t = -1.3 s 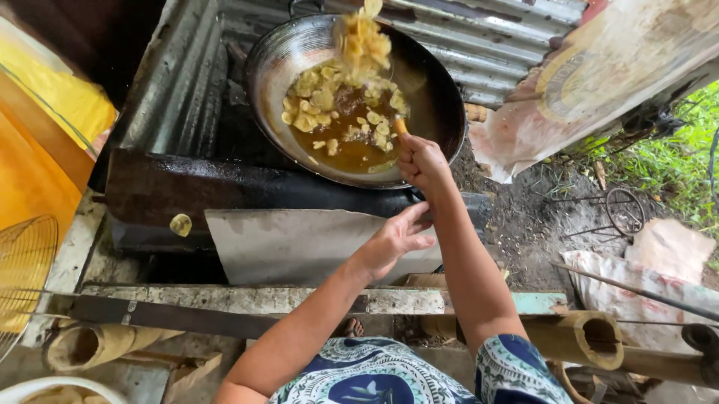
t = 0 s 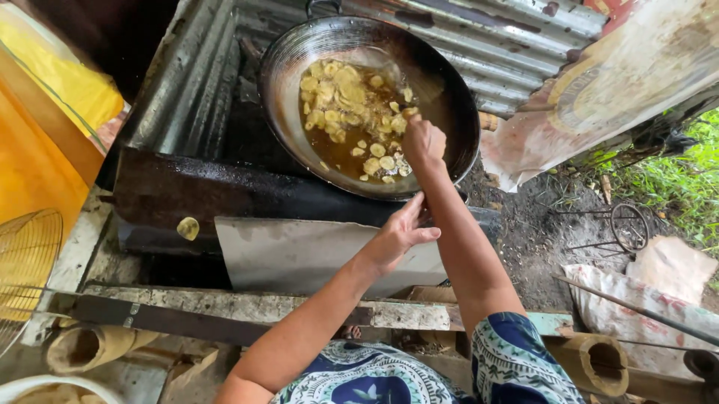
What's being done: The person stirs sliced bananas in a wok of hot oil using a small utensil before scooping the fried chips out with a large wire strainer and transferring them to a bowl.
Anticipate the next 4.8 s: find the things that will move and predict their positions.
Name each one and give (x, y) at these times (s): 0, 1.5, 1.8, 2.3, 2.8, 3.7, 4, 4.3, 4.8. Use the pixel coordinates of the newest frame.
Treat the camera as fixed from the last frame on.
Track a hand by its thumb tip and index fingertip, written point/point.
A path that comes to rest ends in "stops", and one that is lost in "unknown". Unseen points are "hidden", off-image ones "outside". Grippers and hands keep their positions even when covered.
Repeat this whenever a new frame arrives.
small wire skimmer with orange handle: (404, 112) (376, 123) (400, 112) (409, 116) (418, 109) (368, 121) (400, 145) (421, 137) (410, 139)
batch of sliced banana chips: (351, 110) (346, 105) (359, 74) (365, 99) (362, 106) (345, 114) (361, 127) (365, 128) (359, 119)
left hand: (437, 233)/(431, 191) (434, 257)/(437, 220) (443, 257)/(436, 213) (446, 253)/(443, 212) (449, 248)/(443, 208) (428, 244)/(419, 198) (464, 310)/(489, 254) (466, 296)/(480, 244) (456, 276)/(462, 228)
right hand: (416, 130)/(414, 129) (398, 142)/(391, 152) (421, 153)/(415, 161) (422, 149)/(416, 155) (430, 151)/(435, 153) (386, 136)/(376, 120) (443, 169)/(434, 164) (455, 161)/(454, 156) (425, 154)/(431, 171)

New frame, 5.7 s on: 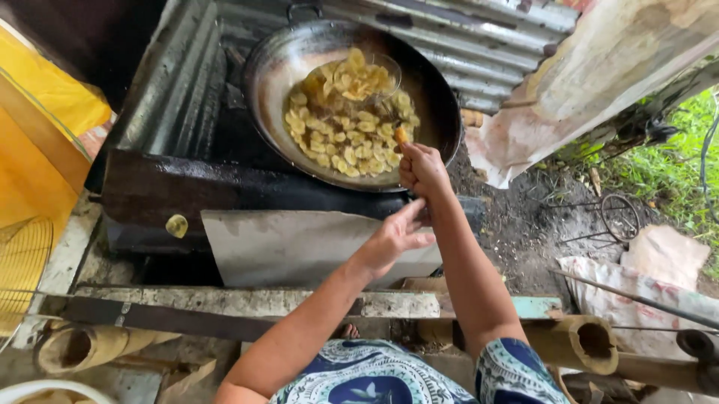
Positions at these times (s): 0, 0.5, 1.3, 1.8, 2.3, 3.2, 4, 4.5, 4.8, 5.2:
small wire skimmer with orange handle: (390, 114) (399, 96) (405, 140) (400, 112) (361, 96) (391, 150) (413, 114) (409, 104) (388, 105) (432, 140)
batch of sliced banana chips: (351, 117) (346, 112) (333, 120) (339, 117) (321, 122) (341, 137) (338, 111) stops
left hand: (430, 234)/(424, 198) (437, 233)/(438, 196) (450, 280)/(472, 227) (428, 232)/(436, 192) (419, 220)/(423, 174) (465, 270)/(482, 207) (438, 237)/(449, 196) (437, 241)/(440, 202) (429, 234)/(432, 195) (447, 247)/(454, 209)
right hand: (406, 139)/(400, 147) (413, 135)/(418, 135) (427, 163)/(433, 172) (412, 134)/(417, 138) (393, 119)/(388, 117) (431, 157)/(424, 149) (440, 142)/(441, 141) (421, 126)/(425, 129) (405, 124)/(409, 132) (450, 148)/(465, 162)

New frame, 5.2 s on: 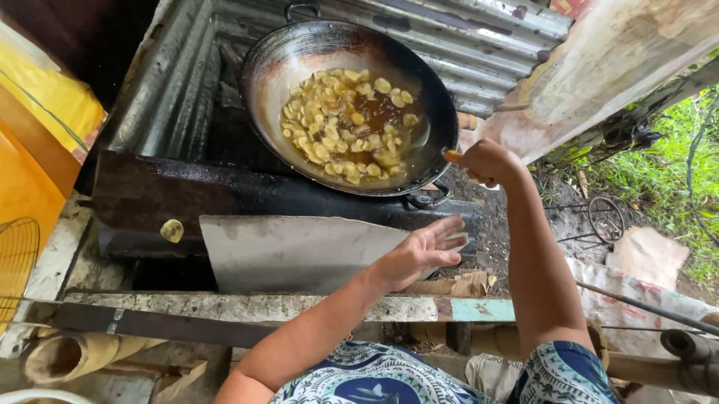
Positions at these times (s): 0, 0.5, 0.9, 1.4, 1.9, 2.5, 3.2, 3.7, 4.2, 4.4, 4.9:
small wire skimmer with orange handle: (436, 150) (349, 130) (378, 117) (398, 113) (389, 124) (393, 110) (391, 98) (422, 121) (423, 140) (414, 156) (344, 134)
batch of sliced banana chips: (345, 123) (320, 99) (342, 77) (359, 79) (357, 91) (351, 98) (343, 114) (343, 130) (337, 124) (334, 124) (322, 101)
left hand: (454, 258)/(459, 220) (414, 233)/(413, 199) (420, 240)/(420, 206) (432, 249)/(433, 212) (428, 246)/(424, 211) (434, 239)/(439, 207) (426, 226)/(421, 188) (455, 261)/(463, 220) (461, 281)/(479, 233) (462, 296)/(485, 248) (426, 245)/(423, 207)
right hand: (453, 159)/(468, 173) (373, 143)/(370, 155) (400, 148)/(399, 157) (418, 154)/(409, 159) (407, 159)/(399, 165) (408, 147)/(412, 149) (405, 130)/(406, 130) (440, 150)/(443, 151) (444, 164)/(451, 173) (437, 171)/(449, 184) (373, 145)/(366, 160)

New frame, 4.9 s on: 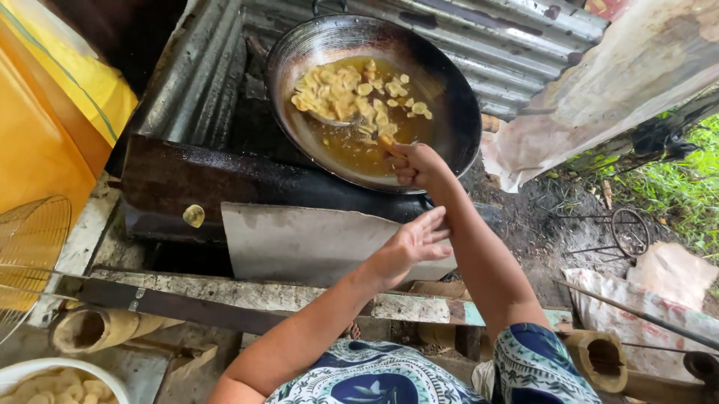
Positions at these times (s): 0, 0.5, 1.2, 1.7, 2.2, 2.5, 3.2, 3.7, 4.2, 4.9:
small wire skimmer with orange handle: (366, 130) (416, 114) (424, 101) (461, 137) (379, 138) (389, 121) (425, 100) (406, 116) (419, 116) (406, 126)
batch of sliced banana chips: (346, 97) (382, 109) (364, 112) (361, 123) (346, 104) (364, 93) (385, 75) (377, 101) (374, 117) (364, 118)
left hand: (446, 248)/(443, 209) (461, 259)/(468, 224) (449, 221)/(443, 186) (482, 275)/(493, 232) (451, 243)/(449, 204) (438, 231)/(438, 198) (453, 248)/(457, 208) (453, 254)/(456, 213) (450, 289)/(461, 243) (229, 279)/(180, 309)
right hand: (395, 143)/(386, 158) (441, 154)/(446, 155) (433, 127)/(434, 128) (477, 164)/(480, 170) (407, 150)/(398, 164) (408, 143)/(402, 153) (439, 142)/(432, 147) (425, 148)/(418, 157) (432, 144)/(432, 143) (443, 164)/(444, 159)

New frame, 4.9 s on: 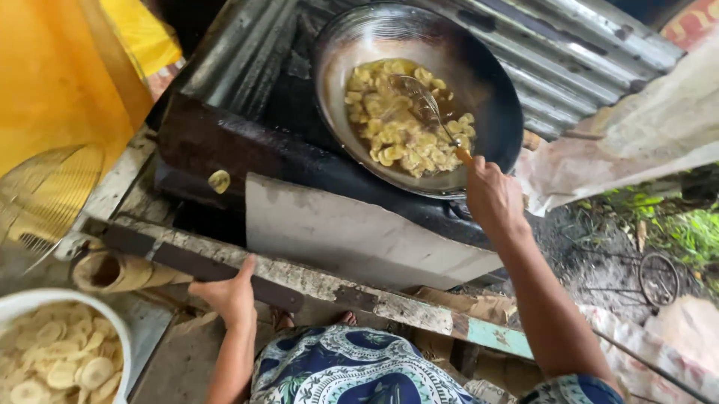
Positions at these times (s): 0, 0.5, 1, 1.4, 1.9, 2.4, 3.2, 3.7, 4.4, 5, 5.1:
small wire skimmer with orange handle: (445, 132) (447, 133) (412, 124) (473, 152) (437, 120) (432, 135) (483, 177) (443, 129) (471, 136) (469, 92) (480, 90)
large wire strainer with dark handle: (126, 239) (118, 247) (58, 230) (163, 94) (288, 58) (301, 37) (367, 76) (349, 134) (331, 94) (317, 101) (320, 104)
batch of sliced banana chips: (403, 119) (406, 116) (395, 126) (405, 131) (393, 126) (399, 141) (409, 141) (410, 123) (405, 72) (386, 80) (392, 84)
left hand: (245, 256)/(194, 276) (233, 278)/(201, 282) (201, 282)/(160, 284) (204, 236)/(190, 198) (252, 161)/(266, 120) (267, 101)/(274, 96) (368, 79)/(355, 80) (333, 121)/(338, 138) (301, 101)/(316, 106) (289, 99)/(297, 115) (291, 101)/(299, 116)
right hand: (477, 178)/(478, 172) (478, 172)/(480, 162) (444, 152)/(444, 144) (499, 178)/(499, 181) (459, 150)/(457, 150) (457, 158)/(451, 145) (497, 177)/(512, 197) (469, 146)/(461, 141) (478, 144)/(486, 161) (482, 123)/(482, 118) (490, 120)/(489, 112)

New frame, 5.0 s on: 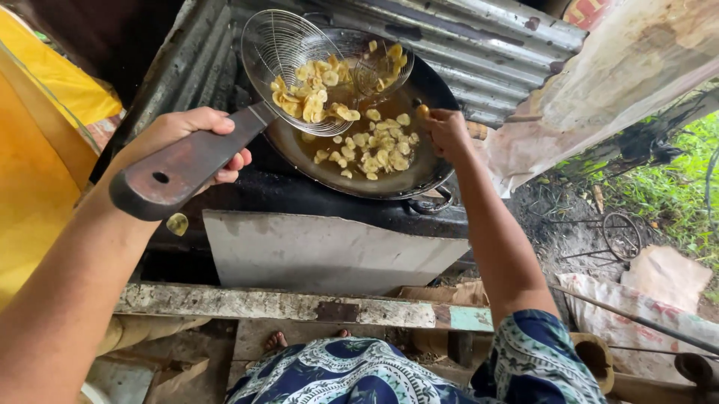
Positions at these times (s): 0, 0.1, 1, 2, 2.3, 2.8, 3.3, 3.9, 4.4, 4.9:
small wire skimmer with orange handle: (404, 92) (413, 88) (407, 162) (425, 86) (434, 121) (366, 132) (402, 133) (414, 96) (406, 148) (365, 123)
large wire strainer with dark handle: (252, 120) (255, 122) (249, 108) (262, 127) (261, 117) (252, 92) (244, 109) (257, 133) (258, 117) (249, 103)
batch of sliced banana chips: (313, 91) (319, 93) (313, 76) (328, 97) (325, 86) (320, 57) (313, 76) (320, 101) (319, 79) (315, 63)
left hand: (224, 122)/(236, 136) (227, 123)/(238, 136) (222, 115)/(236, 123) (227, 126)/(243, 139) (218, 118)/(237, 132) (207, 92)/(228, 111) (197, 110)/(218, 125) (216, 138)/(238, 148) (215, 123)/(236, 130) (207, 109)/(230, 117)
right hand: (422, 118)/(422, 114) (427, 114)/(425, 107) (425, 164)/(440, 179) (456, 126)/(448, 110) (443, 147)/(440, 143) (375, 144)/(375, 141) (426, 146)/(419, 142) (437, 128)/(430, 116) (412, 152)/(416, 159) (382, 137)/(380, 138)

